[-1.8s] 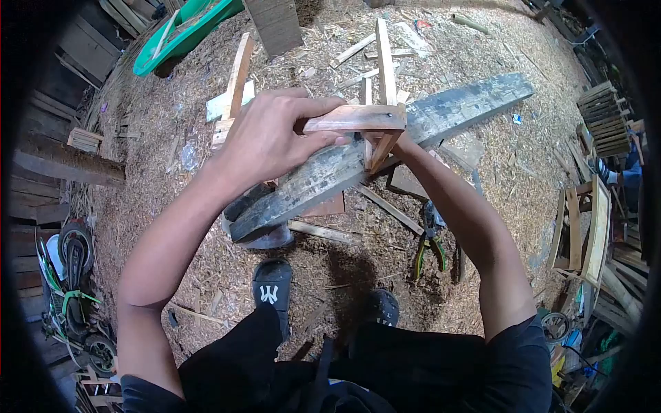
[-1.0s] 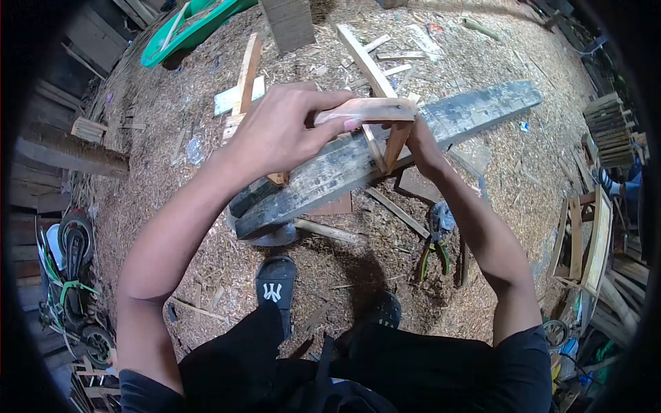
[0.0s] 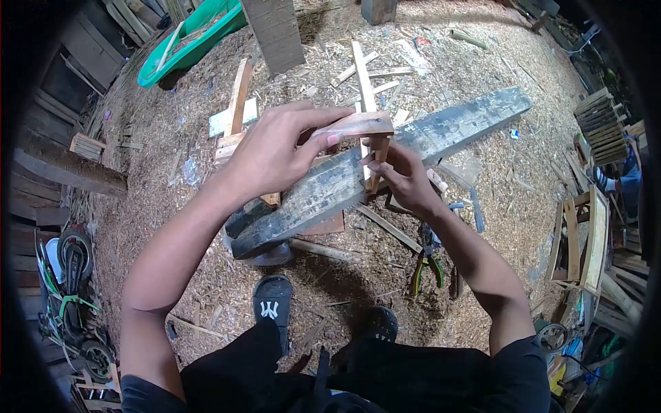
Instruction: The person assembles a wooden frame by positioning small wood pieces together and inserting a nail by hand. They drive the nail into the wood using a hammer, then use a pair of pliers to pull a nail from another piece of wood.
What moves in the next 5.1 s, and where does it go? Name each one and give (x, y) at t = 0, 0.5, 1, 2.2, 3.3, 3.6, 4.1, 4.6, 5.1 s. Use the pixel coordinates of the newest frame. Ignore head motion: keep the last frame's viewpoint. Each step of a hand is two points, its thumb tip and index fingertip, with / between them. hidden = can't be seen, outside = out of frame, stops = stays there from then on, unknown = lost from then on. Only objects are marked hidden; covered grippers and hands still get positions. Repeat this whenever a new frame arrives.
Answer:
wooden frame section with flat crossbar: (308, 134) (308, 135) (308, 132) (311, 135) (303, 140) (296, 146) (268, 161) (277, 178) (276, 181)
U-shaped wooden frame section: (378, 147) (379, 147) (380, 145) (378, 148) (378, 115) (381, 127) (376, 148) (376, 157) (383, 160)
left hand: (335, 137)/(347, 110) (331, 139)/(341, 112) (332, 136)/(344, 110) (335, 141)/(345, 116) (329, 153)/(347, 120) (322, 159)/(340, 130) (324, 185)/(343, 163) (326, 193)/(344, 173) (327, 194)/(347, 172)
right hand: (371, 165)/(365, 142) (375, 163)/(367, 141) (376, 163)/(368, 140) (371, 164)/(367, 141) (381, 152)/(378, 123) (380, 154)/(378, 125) (384, 165)/(372, 142) (384, 173)/(373, 152) (386, 175)/(376, 156)

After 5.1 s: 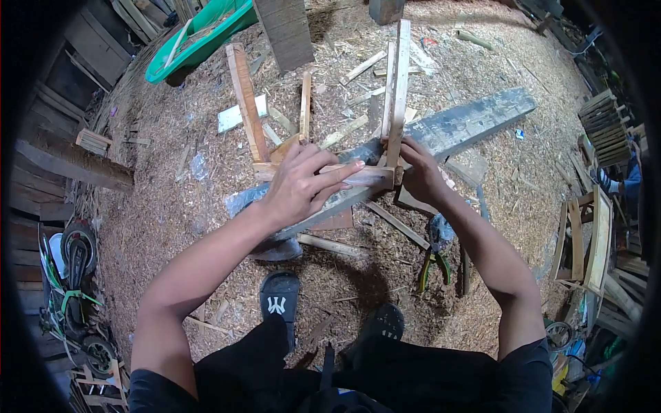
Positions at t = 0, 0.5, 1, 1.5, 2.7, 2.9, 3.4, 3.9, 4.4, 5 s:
wooden frame section with flat crossbar: (289, 172) (291, 173) (288, 173) (290, 173) (325, 149) (327, 139) (335, 129) (322, 143) (315, 141) (311, 97)
U-shaped wooden frame section: (393, 155) (394, 157) (393, 162) (396, 164) (397, 124) (396, 147) (399, 145) (395, 145) (386, 136) (383, 111)
left hand: (339, 186)/(360, 165) (347, 188)/(368, 167) (350, 192)/(372, 175) (346, 192)/(373, 178) (342, 155)/(362, 123) (348, 141)/(367, 111) (365, 133)/(382, 101) (348, 145)/(360, 119) (341, 151)/(352, 117) (338, 98)/(341, 89)
right hand: (396, 171)/(386, 151) (394, 176)/(387, 157) (394, 177)/(387, 159) (400, 178)/(389, 158) (387, 163)/(381, 139) (386, 162)/(378, 139) (388, 163)/(381, 141) (385, 166)/(379, 142) (380, 157)/(372, 135) (376, 130)/(369, 120)

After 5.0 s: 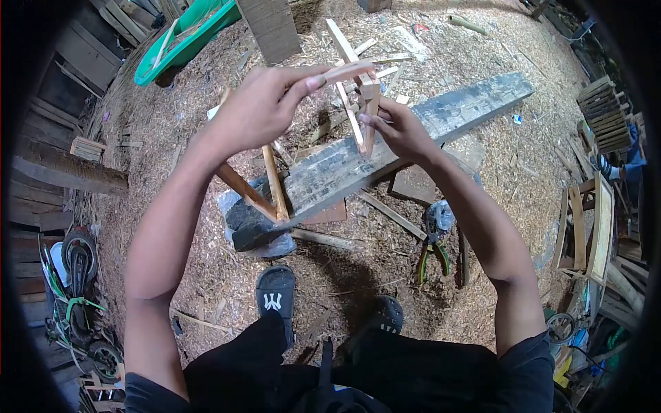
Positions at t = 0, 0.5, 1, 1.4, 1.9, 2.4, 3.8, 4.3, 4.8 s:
wooden frame section with flat crossbar: (289, 88) (291, 81) (301, 94) (296, 107) (294, 113) (296, 114) (296, 105) (294, 107) (289, 111)
left hand: (316, 87)/(322, 77) (316, 71)/(309, 74) (320, 99)/(318, 78) (322, 112)/(318, 88) (325, 113)/(319, 90) (327, 115)/(320, 91) (326, 112)/(329, 84) (330, 111)/(333, 79) (323, 107)/(325, 82)
right hand: (362, 119)/(356, 109) (357, 123)/(353, 113) (360, 121)/(354, 112) (360, 122)/(351, 107) (364, 128)/(354, 116) (367, 129)/(357, 116) (363, 125)/(355, 115) (370, 127)/(364, 109) (443, 183)/(439, 177)

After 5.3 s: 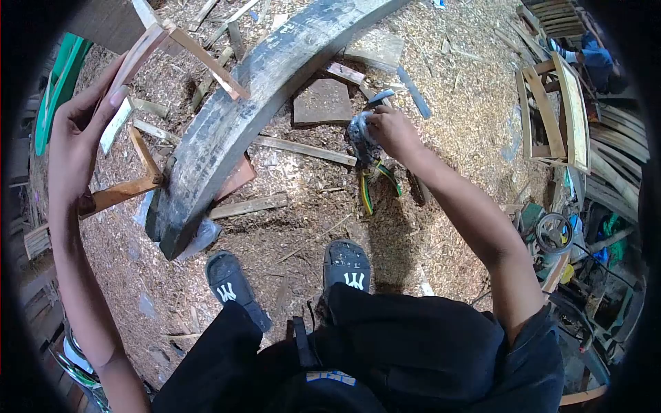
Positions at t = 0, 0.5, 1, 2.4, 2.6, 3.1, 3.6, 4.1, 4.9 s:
wooden frame section with flat crossbar: (112, 95) (98, 113) (97, 118) (81, 158) (81, 157) (79, 159) (84, 156) stops
left hand: (122, 96)/(122, 66) (123, 94)/(124, 50) (117, 86)/(131, 54) (126, 53)/(127, 57) (126, 53)/(126, 57) (125, 52)/(125, 54) (135, 50)/(139, 44) (139, 48)/(147, 37) (139, 46)/(146, 35)
right hand: (372, 129)/(371, 126) (366, 127)/(371, 125) (371, 127)/(374, 123) (142, 26)/(143, 20) (144, 28)/(141, 19) (145, 34)/(140, 27) (146, 34)/(137, 29) (144, 31)/(136, 27) (129, 40)/(134, 36)

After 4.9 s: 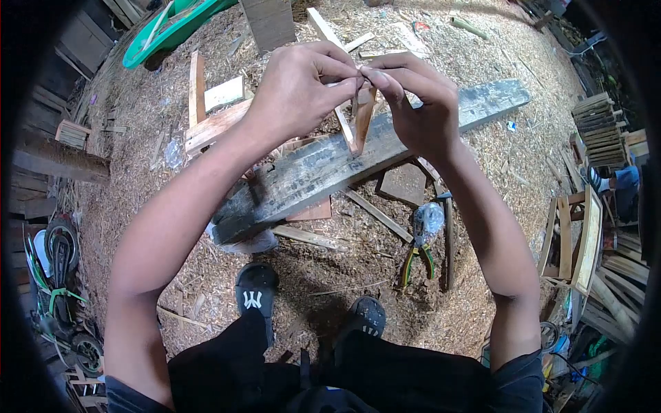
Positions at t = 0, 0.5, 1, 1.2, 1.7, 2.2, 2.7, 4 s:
hammer with wooden handle: (449, 241) (449, 241) (449, 241) (449, 241) (449, 241) (455, 229) (470, 106) (451, 84)
right hand: (368, 79)/(368, 77) (371, 77)/(367, 78) (369, 77)/(366, 78) (379, 71)/(370, 66) (474, 182)/(467, 183) (448, 241)/(454, 237) (493, 152)/(480, 108) (486, 131)/(460, 89)

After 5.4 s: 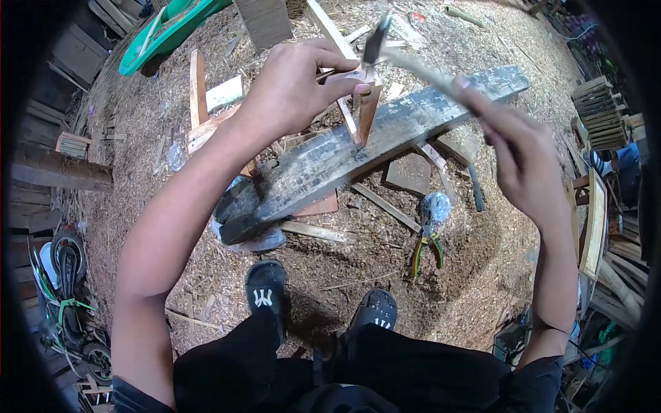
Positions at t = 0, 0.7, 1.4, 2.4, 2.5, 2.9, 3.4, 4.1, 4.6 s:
hammer with wooden handle: (439, 81) (442, 70) (440, 69) (453, 54) (436, 85) (448, 68) (464, 54) (447, 84) (449, 105)
right hand: (491, 120)/(462, 85) (491, 119)/(463, 83) (499, 120)/(466, 82) (506, 115)/(485, 69) (495, 123)/(469, 80) (494, 120)/(472, 78) (501, 112)/(480, 76) (492, 123)/(470, 87) (479, 138)/(460, 105)

